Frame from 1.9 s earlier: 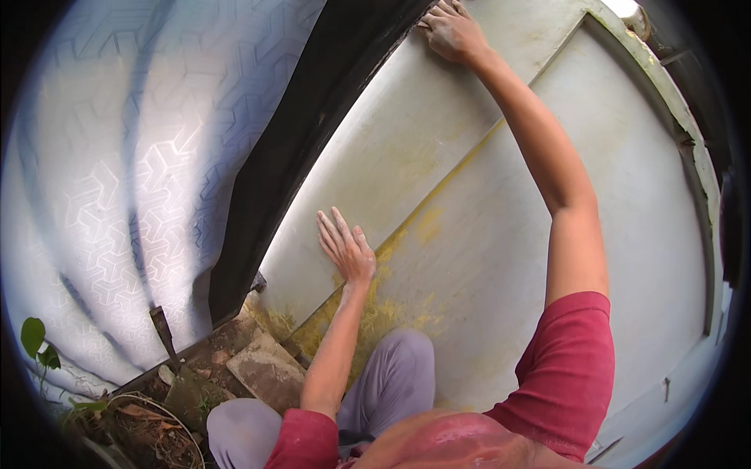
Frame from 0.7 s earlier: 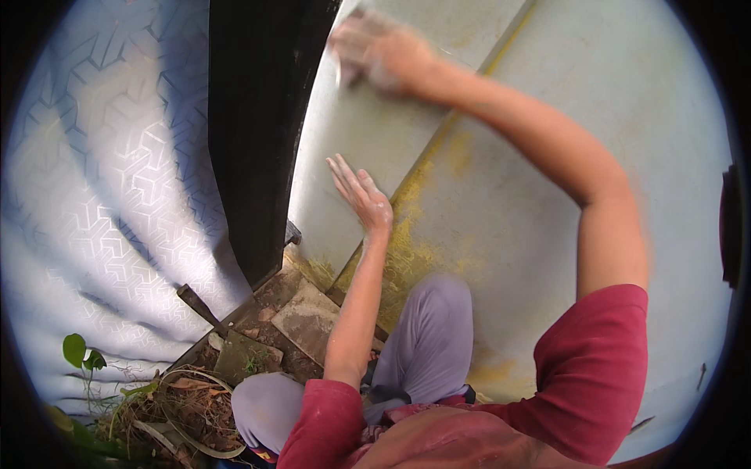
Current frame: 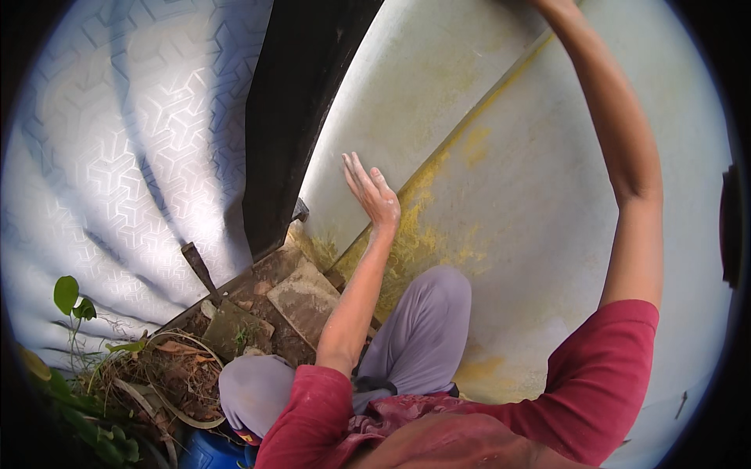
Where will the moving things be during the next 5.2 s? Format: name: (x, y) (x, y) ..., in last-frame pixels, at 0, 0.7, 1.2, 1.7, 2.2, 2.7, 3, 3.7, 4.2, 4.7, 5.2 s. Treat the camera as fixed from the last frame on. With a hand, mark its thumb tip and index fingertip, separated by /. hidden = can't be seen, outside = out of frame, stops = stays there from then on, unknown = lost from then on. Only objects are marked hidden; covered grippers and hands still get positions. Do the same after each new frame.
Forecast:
brown sandpaper piece: (392, 64) (363, 134) (363, 131) (344, 162) (406, 98) (398, 86) (389, 83) (362, 154) (394, 96) (411, 84) (432, 90)
left hand: (374, 166)/(351, 152) (371, 193)/(352, 177) (373, 201)/(359, 185) (342, 204)/(332, 190) (395, 128)/(387, 102) (407, 89)/(380, 65) (395, 99)/(373, 75) (378, 152)/(355, 135) (408, 102)/(383, 76) (415, 93)/(393, 65) (440, 102)/(419, 65)
right hand: outside (363, 156)/(349, 139) (353, 157)/(351, 133) (339, 195)/(334, 170) (392, 134)/(388, 105) (518, 71)/(536, 38) (496, 80)/(507, 46) (498, 88)/(497, 53) (497, 91)/(495, 55) (496, 89)/(497, 52) (498, 86)/(510, 50)

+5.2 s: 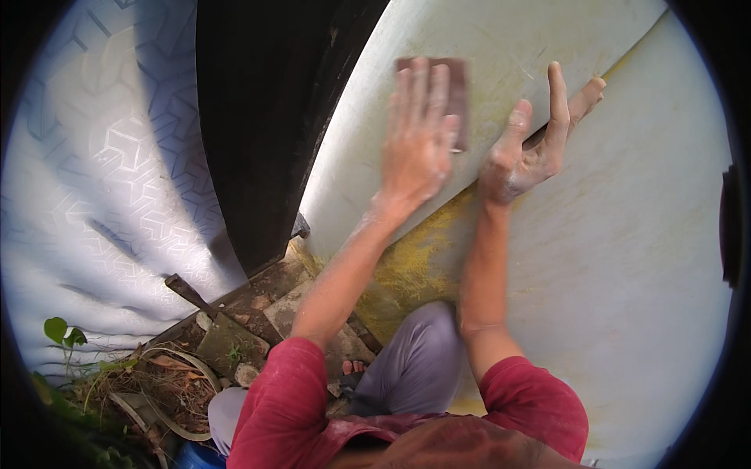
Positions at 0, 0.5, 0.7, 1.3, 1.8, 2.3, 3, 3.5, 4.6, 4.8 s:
brown sandpaper piece: (432, 103) (386, 83) (349, 151) (423, 104) (489, 52) (463, 92) (318, 198) (318, 196) (347, 174) (323, 185)
left hand: (442, 119)/(417, 71) (401, 89)/(372, 61) (365, 154)/(340, 133) (453, 121)/(424, 70) (509, 105)/(487, 41) (465, 121)/(447, 69) (327, 182)/(314, 172) (326, 188)/(310, 177) (364, 173)/(337, 156) (324, 175)/(326, 173)
right hand: (522, 107)/(544, 62) (528, 103)/(553, 59) (525, 100)/(551, 56) (514, 102)/(537, 51) (543, 14)/outside (518, 19)/outside (510, 41)/(464, 8) (501, 19)/outside (367, 87)/(365, 69) (377, 81)/(385, 71)

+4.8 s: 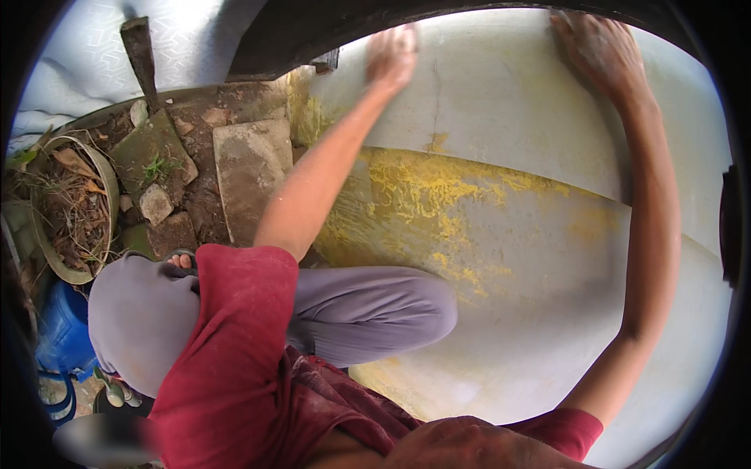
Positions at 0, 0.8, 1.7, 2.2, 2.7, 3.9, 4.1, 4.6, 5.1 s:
brown sandpaper piece: (395, 41) (515, 78) (503, 70) (510, 35) (394, 45) (487, 80) (382, 94) (462, 127) (451, 112)
left hand: (411, 34)/(406, 34) (513, 98)/(518, 51) (515, 99)/(520, 52) (526, 55)/(521, 15) (408, 54)/(398, 27) (491, 110)/(484, 64) (419, 108)/(410, 74) (466, 140)/(472, 99) (460, 131)/(456, 86)
right hand: (573, 33)/(578, 33) (557, 58)/(551, 30) (561, 59)/(551, 31) (598, 41)/(585, 14) (534, 121)/(527, 78) (554, 75)/(545, 40) (571, 84)/(562, 47) (567, 80)/(557, 45) (555, 75)/(543, 37)

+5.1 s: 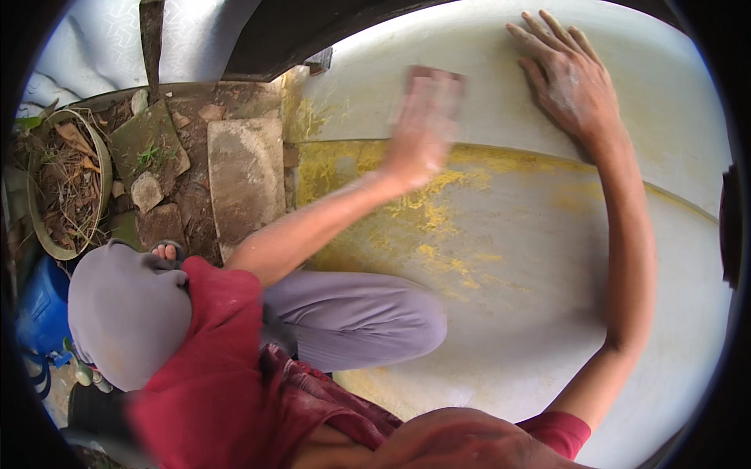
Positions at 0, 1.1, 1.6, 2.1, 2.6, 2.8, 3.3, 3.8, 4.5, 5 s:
brown sandpaper piece: (432, 100) (458, 92) (482, 107) (439, 103) (592, 93) (505, 62) (554, 53) (616, 72) (442, 18) (448, 9)
left hand: (442, 116)/(436, 75) (455, 115)/(449, 71) (468, 140)/(480, 95) (439, 126)/(451, 90) (582, 133)/(606, 89) (519, 80)/(530, 42) (571, 98)/(584, 53) (607, 111)/(626, 73) (483, 30)/outside (473, 20)/outside
right hand: (529, 53)/(515, 19) (538, 53)/(527, 24) (551, 49)/(544, 19) (571, 62)/(562, 30) unknown

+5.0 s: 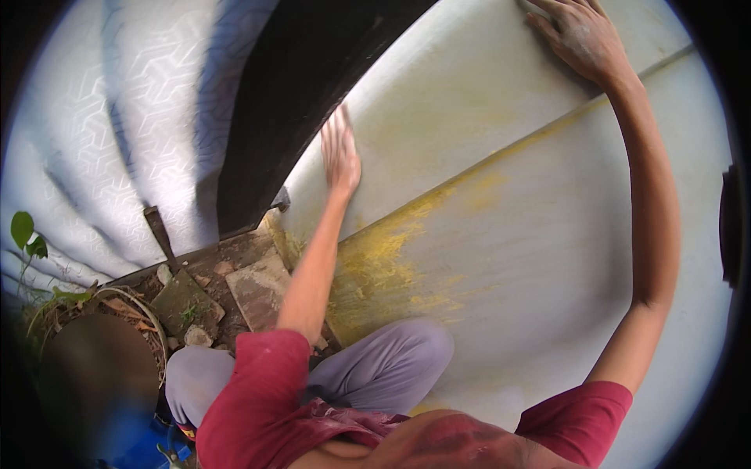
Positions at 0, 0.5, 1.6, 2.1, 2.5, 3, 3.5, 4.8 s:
brown sandpaper piece: (338, 127) (297, 228) (331, 245) (334, 234) (337, 216) (313, 219) (313, 228) (343, 220)
left hand: (357, 124)/(352, 99) (311, 212)/(305, 202) (325, 232)/(319, 232) (343, 231)/(327, 222) (344, 225)/(333, 204) (321, 217)/(307, 207) (315, 224)/(309, 216) (358, 223)/(340, 201)

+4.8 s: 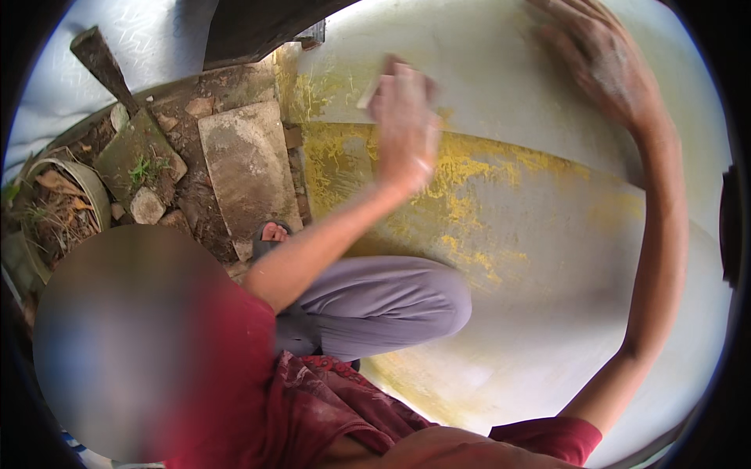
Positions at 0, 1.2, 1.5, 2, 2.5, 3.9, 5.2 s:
brown sandpaper piece: (400, 90) (466, 66) (533, 45) (558, 43) (453, 36) (603, 174) (598, 207)
left hand: (423, 106)/(405, 64) (474, 87)/(469, 33) (538, 86)/(537, 31) (550, 58)/(575, 20) (473, 58)/(464, 15) (625, 130)/(650, 101) (637, 205)/(613, 152)

